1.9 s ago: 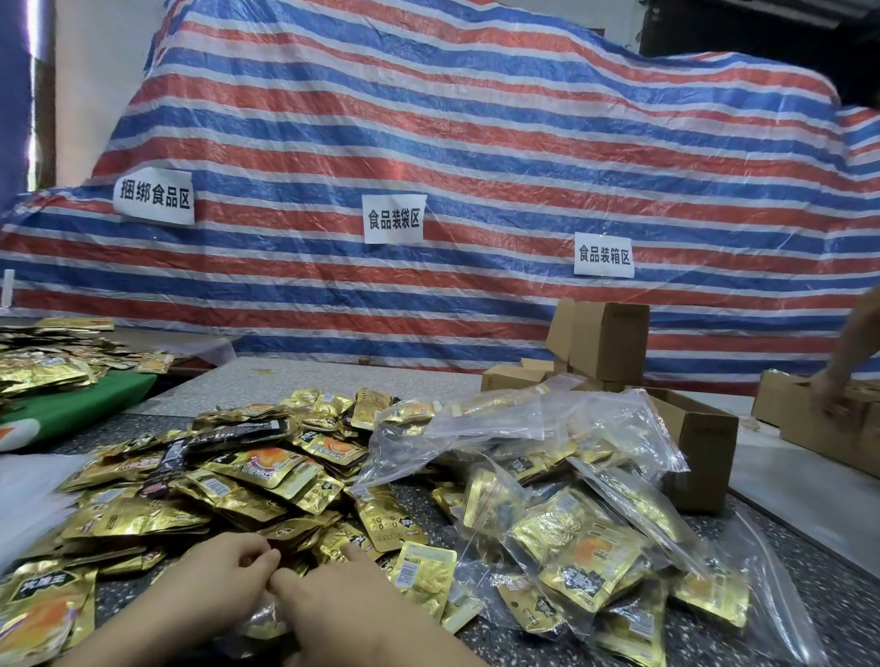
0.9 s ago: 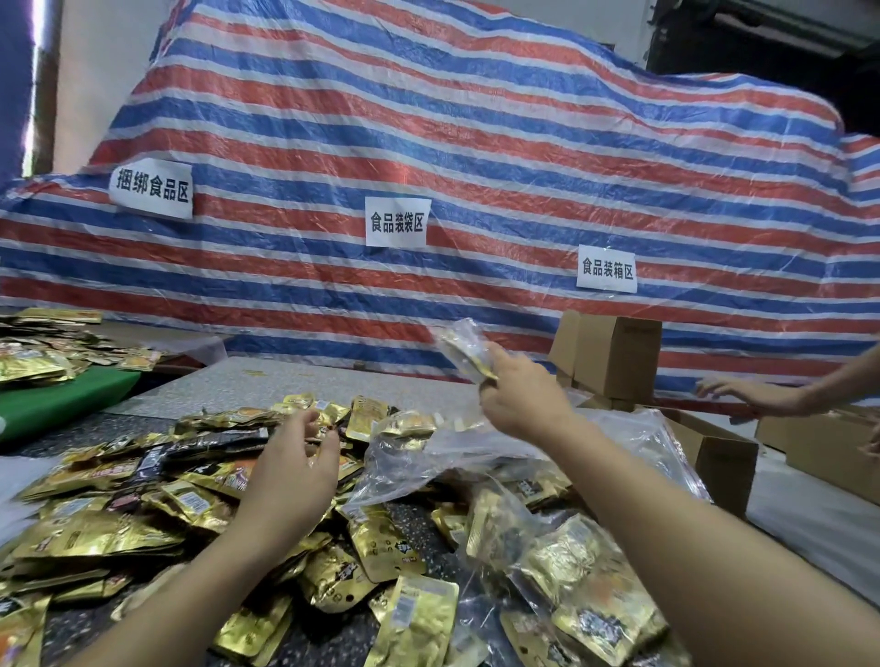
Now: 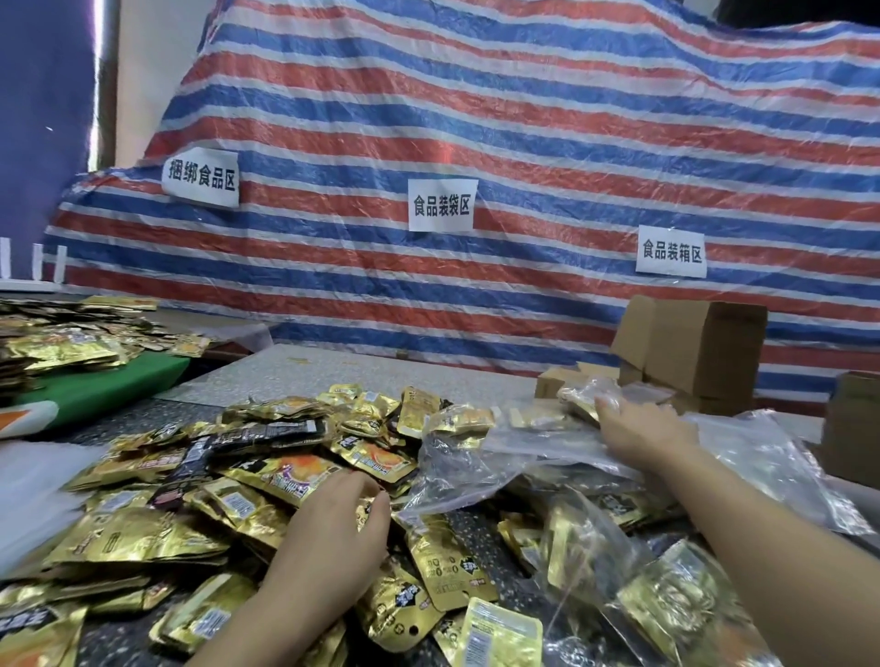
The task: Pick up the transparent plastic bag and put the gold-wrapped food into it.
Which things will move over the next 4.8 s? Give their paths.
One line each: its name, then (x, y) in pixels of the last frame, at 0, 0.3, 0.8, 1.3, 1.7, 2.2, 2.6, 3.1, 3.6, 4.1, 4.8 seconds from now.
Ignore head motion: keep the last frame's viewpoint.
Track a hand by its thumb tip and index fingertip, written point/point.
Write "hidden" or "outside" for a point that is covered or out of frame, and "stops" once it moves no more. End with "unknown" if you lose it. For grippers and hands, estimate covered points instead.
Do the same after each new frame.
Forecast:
clear zip bag filled with gold packets: (602, 403) (598, 395) (659, 411) (631, 398) stops
transparent plastic zip bag: hidden hidden hidden hidden outside outside outside (32, 436) (202, 485) (382, 504) (335, 474)
left hand: (388, 480)/(387, 483) (371, 473)/(371, 475) (363, 466)/(361, 463) (161, 413)/(137, 421) (73, 468)/(39, 482) (70, 491)/(34, 492) (56, 498)/(47, 517) (66, 432)/(79, 457) (309, 422)/(328, 383) (421, 579)/(433, 520) (407, 478)/(402, 508)
right hand: (601, 394)/(614, 399) (605, 388)/(630, 391) (547, 361)/(557, 364) (420, 394)/(415, 382) (403, 407)/(391, 396) (380, 433)/(372, 422) (379, 453)/(372, 448) (385, 456)/(375, 456) (420, 444)/(386, 474) (434, 493)/(433, 516) (408, 482)/(399, 508)

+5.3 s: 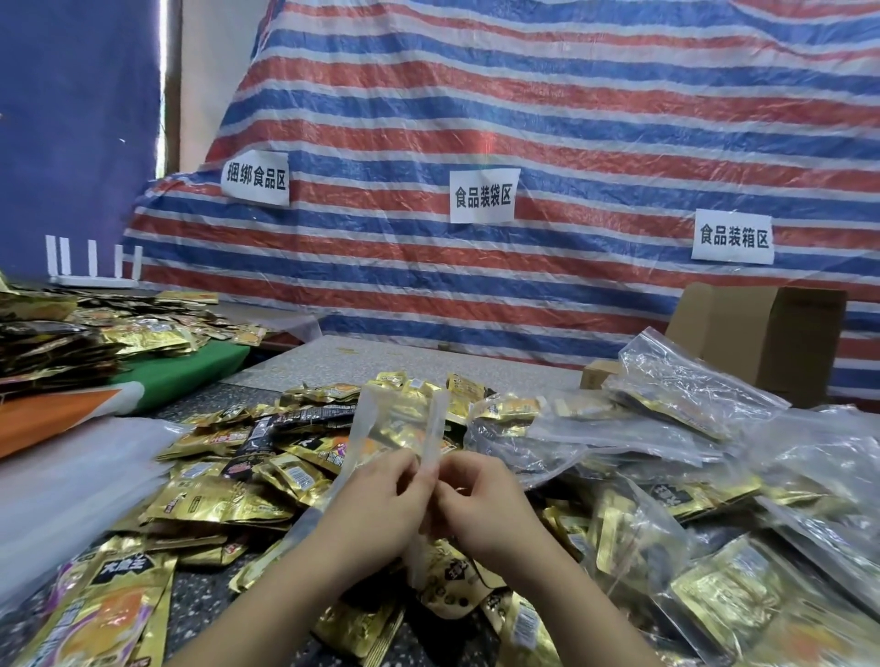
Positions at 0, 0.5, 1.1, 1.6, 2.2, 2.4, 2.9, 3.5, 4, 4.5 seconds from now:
transparent plastic zip bag: (385, 447) (391, 444) (386, 438) (402, 446) (420, 452) (446, 453) (474, 457) (432, 415) (439, 418) (442, 427)
bundle of gold and black snack packets: (488, 550) (488, 550) (488, 550) (488, 550) (488, 550) (488, 550) (488, 550) (485, 545) (471, 515) (477, 509)
left hand: (430, 455)/(419, 492) (434, 469)/(427, 503) (426, 452)/(422, 491) (382, 418)/(378, 464) (466, 489)/(447, 462) (449, 495)/(451, 425) (456, 505)/(450, 490) (375, 433)/(380, 434) (381, 439)/(389, 440) (381, 441)/(391, 441)
right hand: (430, 481)/(414, 492) (426, 495)/(420, 504) (428, 469)/(433, 490) (497, 457)/(504, 477) (488, 432)/(494, 476) (496, 441)/(502, 483) (508, 451)/(490, 472) (487, 487)/(499, 515) (452, 525)/(484, 513) (480, 525)/(494, 516)

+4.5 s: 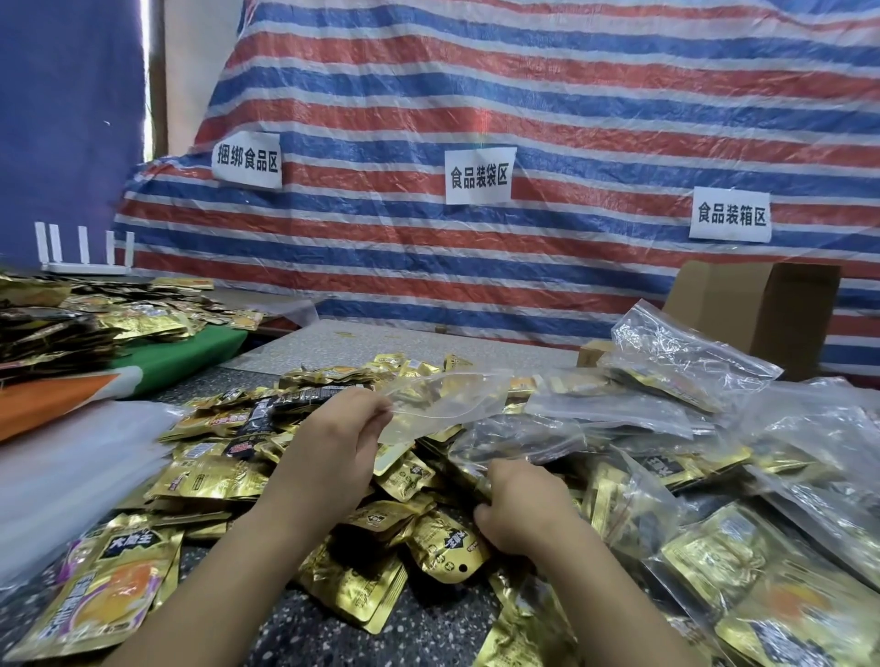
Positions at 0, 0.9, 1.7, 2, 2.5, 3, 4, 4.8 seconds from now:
transparent plastic zip bag: (440, 403) (414, 405) (466, 447) (465, 469) (450, 475) (435, 464) (458, 438) (487, 422)
bundle of gold and black snack packets: (474, 481) (494, 396) (553, 356) (529, 355) (487, 389) (465, 430) (465, 418) (483, 432)
left hand: (379, 418)/(390, 418) (358, 407)/(366, 414) (416, 449)/(422, 455) (415, 442)/(421, 446) (406, 421)/(412, 428) (395, 404)/(400, 409) (414, 316)/(423, 330) (435, 256)/(450, 278)
right hand: (478, 498)/(492, 489) (494, 385)/(475, 398) (555, 351)/(543, 328) (521, 367)/(514, 343) (484, 412)/(479, 382) (464, 447)/(456, 414) (474, 380)/(462, 364) (528, 357)/(527, 359)

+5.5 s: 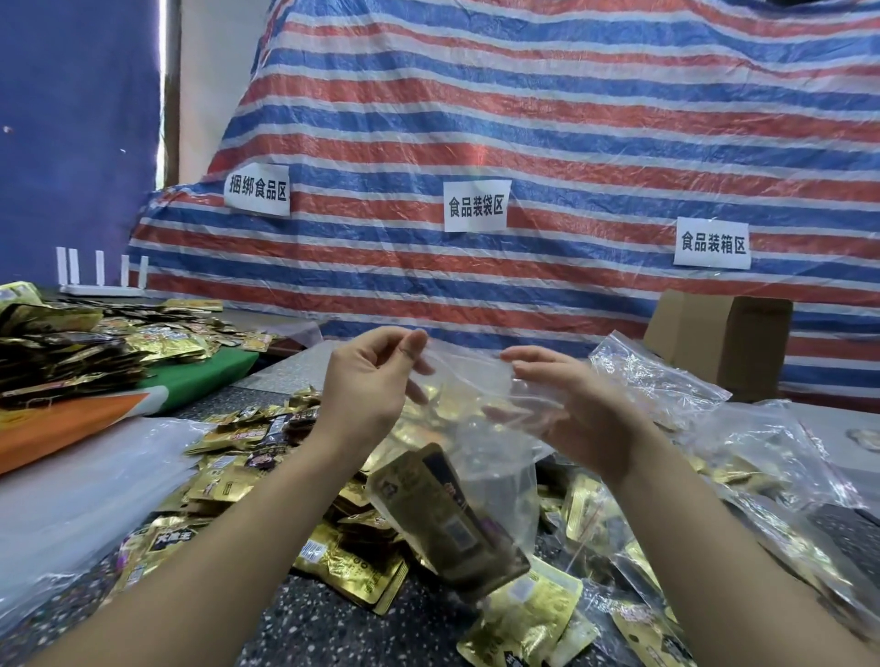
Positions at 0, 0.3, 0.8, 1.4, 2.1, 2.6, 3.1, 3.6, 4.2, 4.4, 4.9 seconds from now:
transparent plastic zip bag: (461, 461) (463, 465) (423, 450) (392, 468) (395, 480) (399, 485) (402, 485) (402, 490) (404, 493) (402, 495) (402, 502)
bundle of gold and black snack packets: (444, 523) (453, 525) (399, 502) (373, 523) (369, 534) (376, 537) (377, 537) (379, 538) stops
bundle of gold snack packets: hidden hidden hidden hidden (488, 532) (528, 447) (543, 322) (479, 331) (467, 351) (453, 376) (440, 412)
left hand: (423, 330)/(430, 346) (420, 363)/(434, 380) (362, 340)/(383, 350) (341, 358)/(359, 369) (357, 374)/(373, 379) (360, 377)/(376, 383) (366, 380)/(381, 385) (371, 385)/(384, 392) (375, 387)/(386, 394) (374, 382)/(385, 392) (383, 387)/(395, 393)
right hand: (508, 378)/(496, 367) (504, 375)/(492, 370) (472, 478)/(482, 497) (404, 529)/(428, 531) (452, 505)/(478, 526) (508, 425)/(511, 445) (533, 325)/(524, 324) (457, 354)/(467, 333) (450, 372)/(460, 350) (445, 389)/(445, 369) (442, 406)/(436, 409)

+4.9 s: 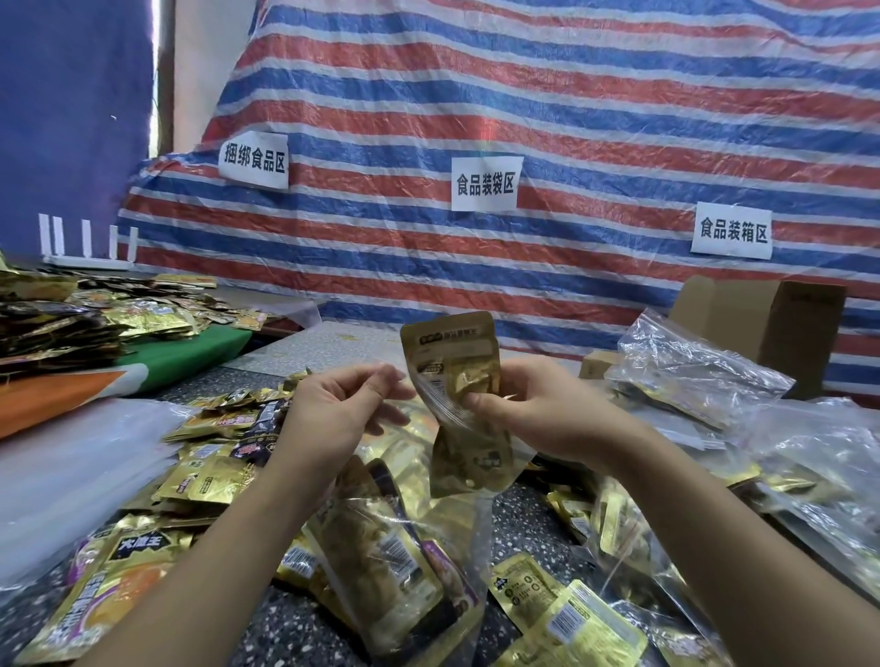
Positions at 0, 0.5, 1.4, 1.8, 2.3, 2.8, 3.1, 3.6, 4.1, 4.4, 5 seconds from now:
transparent plastic zip bag: (413, 509) (415, 513) (436, 507) (457, 452) (460, 478) (475, 461) (477, 479) (483, 470) (502, 475) (504, 482) (503, 489)
bundle of gold and black snack packets: (385, 561) (388, 569) (392, 570) (423, 512) (399, 538) (423, 517) (422, 539) (426, 526) (423, 543) (419, 549) (429, 549)
bundle of gold snack packets: (461, 403) (454, 430) (463, 458) (488, 415) (477, 451) (492, 462) (496, 472) (487, 470) (497, 479) (501, 481) (509, 490)
left hand: (393, 371)/(405, 379) (396, 369)/(420, 377) (417, 357)/(442, 363) (427, 299)/(453, 314) (455, 300)/(484, 330) (465, 312)/(485, 346) (465, 310)/(489, 339) (440, 304)/(467, 334) (480, 304)/(506, 326) (483, 303)/(495, 324) (482, 306)/(502, 330)
right hand: (462, 396)/(454, 398) (453, 415)/(483, 442) (445, 410)/(500, 446) (472, 368)/(527, 396) (489, 385)/(510, 401) (472, 402)/(507, 435) (460, 398)/(516, 422) (475, 377)/(501, 377) (480, 312)/(495, 348) (486, 323)/(505, 353) (483, 314)/(489, 333)

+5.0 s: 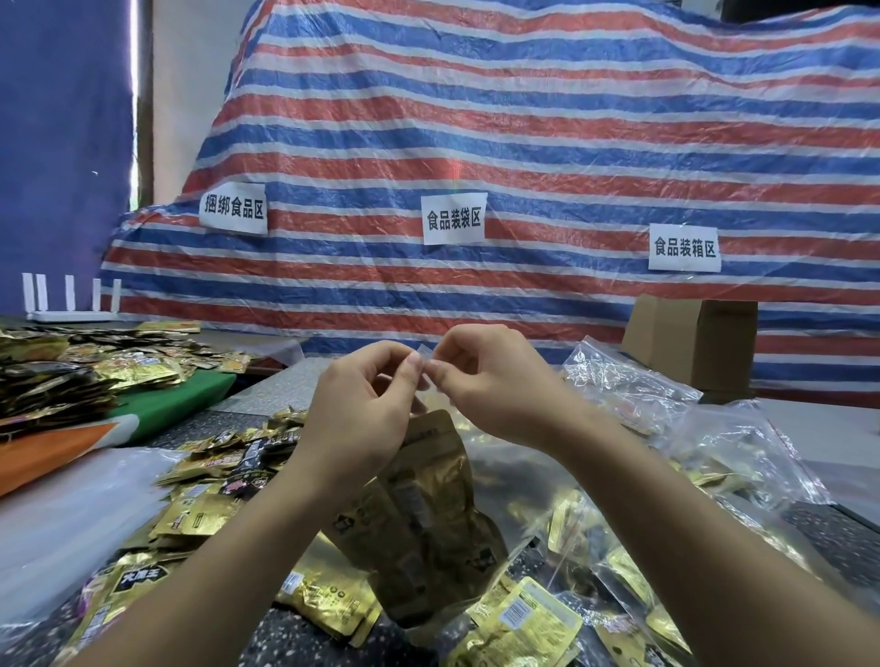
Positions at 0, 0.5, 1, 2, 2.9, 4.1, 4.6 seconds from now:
transparent plastic zip bag: (440, 498) (444, 501) (438, 500) (392, 466) (394, 476) (485, 446) (584, 309)
bundle of gold and black snack packets: (381, 550) (386, 556) (380, 552) (327, 529) (333, 549) (451, 462) hidden
bundle of gold snack packets: (444, 498) (444, 503) (442, 497) (392, 477) (396, 483) (506, 442) hidden
left hand: (417, 353)/(433, 371) (421, 359)/(431, 382) (414, 350)/(423, 383) (367, 322)/(374, 352) (370, 330)/(381, 355) (416, 362)/(419, 367) (414, 428)/(421, 433)
right hand: (419, 359)/(425, 373) (420, 364)/(425, 383) (414, 361)/(422, 383) (471, 401)/(479, 415) (495, 425)/(501, 441) (499, 412)/(490, 415) (600, 310)/(588, 297)

